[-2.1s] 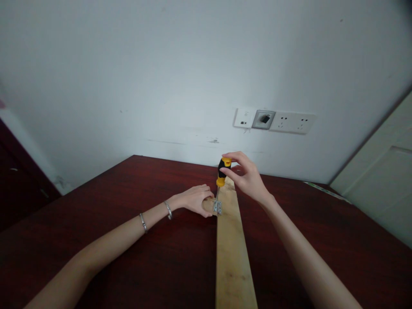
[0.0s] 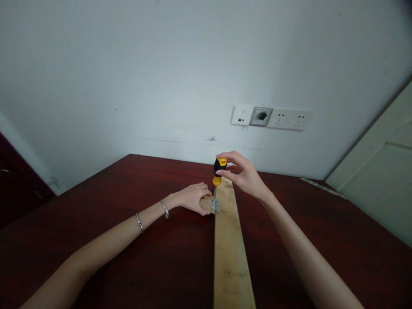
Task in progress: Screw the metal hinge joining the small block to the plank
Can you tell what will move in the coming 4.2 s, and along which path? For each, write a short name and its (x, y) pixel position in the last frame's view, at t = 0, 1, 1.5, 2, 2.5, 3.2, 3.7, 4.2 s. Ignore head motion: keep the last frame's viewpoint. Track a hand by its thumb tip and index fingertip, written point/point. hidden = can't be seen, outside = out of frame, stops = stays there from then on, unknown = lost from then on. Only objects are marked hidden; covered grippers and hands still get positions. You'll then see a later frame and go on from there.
yellow and black screwdriver: (218, 176) (219, 175) (225, 171) (223, 176) stops
right hand: (219, 173)/(215, 159) (218, 170)/(219, 156) (227, 163)/(232, 141) (227, 167)/(230, 148) (225, 168)/(227, 150) (225, 169)/(226, 151) (225, 169)/(226, 152) (230, 166)/(230, 149)

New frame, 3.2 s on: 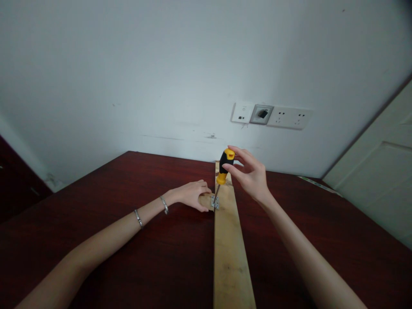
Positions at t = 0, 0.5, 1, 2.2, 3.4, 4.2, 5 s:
right hand: (226, 166)/(227, 148) (226, 166)/(227, 149) (230, 163)/(231, 146) (221, 170)/(222, 157) stops

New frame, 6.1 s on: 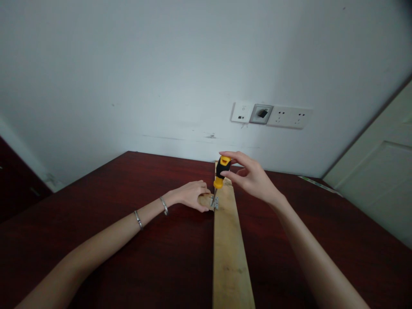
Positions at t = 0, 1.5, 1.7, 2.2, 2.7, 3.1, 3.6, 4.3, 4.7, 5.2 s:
yellow and black screwdriver: (220, 179) (222, 179) (222, 178) (222, 177) (237, 171) (245, 176) (248, 195) (245, 199) (248, 196) (251, 195)
left hand: (207, 212)/(211, 196) (207, 212)/(211, 196) (207, 212)/(211, 196) (207, 212)/(211, 196) (207, 214)/(212, 193) (206, 216)/(213, 190) (212, 173)/(205, 178) (220, 174)/(217, 181) (219, 170)/(217, 178) (219, 174)/(218, 174)
right hand: (224, 174)/(218, 155) (219, 171)/(222, 155) (220, 170)/(222, 154) (221, 169)/(224, 153) (241, 150)/(240, 147) (247, 150)/(244, 157) (238, 174)/(238, 179) (234, 175)/(233, 182) (237, 173)/(234, 178) (238, 171)/(235, 176)

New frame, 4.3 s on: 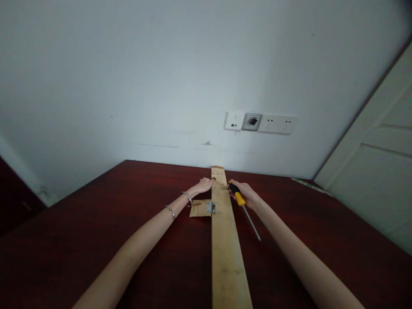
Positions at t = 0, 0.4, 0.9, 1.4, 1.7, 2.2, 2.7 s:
yellow and black screwdriver: (241, 203) (244, 200) (246, 199) (257, 178) (241, 172) (226, 171) (224, 172)
left hand: (217, 179)/(214, 187) (216, 176)/(214, 184) (216, 179)/(214, 180) (216, 178)/(215, 177) stops
right hand: (230, 180)/(229, 186) (233, 178)/(230, 183) (233, 176)/(230, 181) (253, 151)/(247, 153) (246, 149)/(240, 146) (230, 158)/(231, 144) (228, 160)/(229, 145)

